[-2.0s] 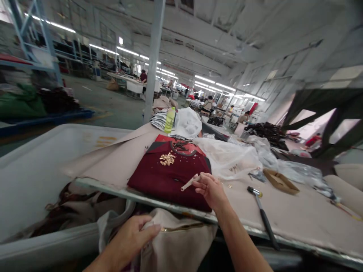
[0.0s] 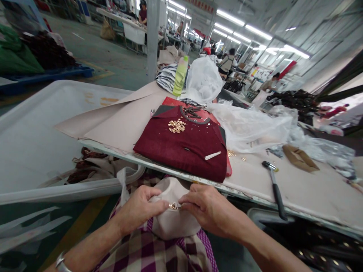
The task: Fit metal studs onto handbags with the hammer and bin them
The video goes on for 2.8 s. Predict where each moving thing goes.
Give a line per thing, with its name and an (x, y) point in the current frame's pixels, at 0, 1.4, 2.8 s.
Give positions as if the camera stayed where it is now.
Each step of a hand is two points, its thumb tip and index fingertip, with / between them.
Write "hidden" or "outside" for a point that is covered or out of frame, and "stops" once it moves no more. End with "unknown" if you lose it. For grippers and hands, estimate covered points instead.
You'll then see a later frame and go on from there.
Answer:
beige handbag with red patterned lining: (172, 214) (175, 180) (181, 178)
beige leather zipper pull tab: (180, 206) (191, 156) (194, 160)
black-handled hammer: (276, 188) (276, 188) (272, 180)
left hand: (171, 203)/(164, 211) (157, 134)/(154, 122) (173, 163)/(187, 155)
right hand: (184, 204)/(180, 208) (201, 164)/(191, 148) (273, 191)/(271, 185)

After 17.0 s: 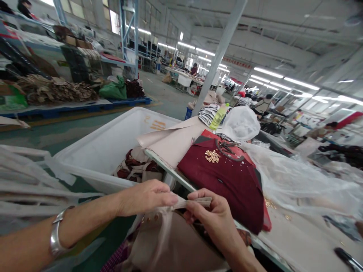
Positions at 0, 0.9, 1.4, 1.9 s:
beige handbag with red patterned lining: (170, 246) (173, 241) (189, 239) (191, 216)
beige leather zipper pull tab: (194, 202) (197, 206) (226, 223) (225, 210)
left hand: (177, 200)/(163, 207) (173, 206)/(166, 207) (178, 209)/(166, 210) unknown
right hand: (185, 201)/(187, 201) (193, 203)/(193, 206) (216, 218)/(214, 211) (215, 215)/(214, 216)

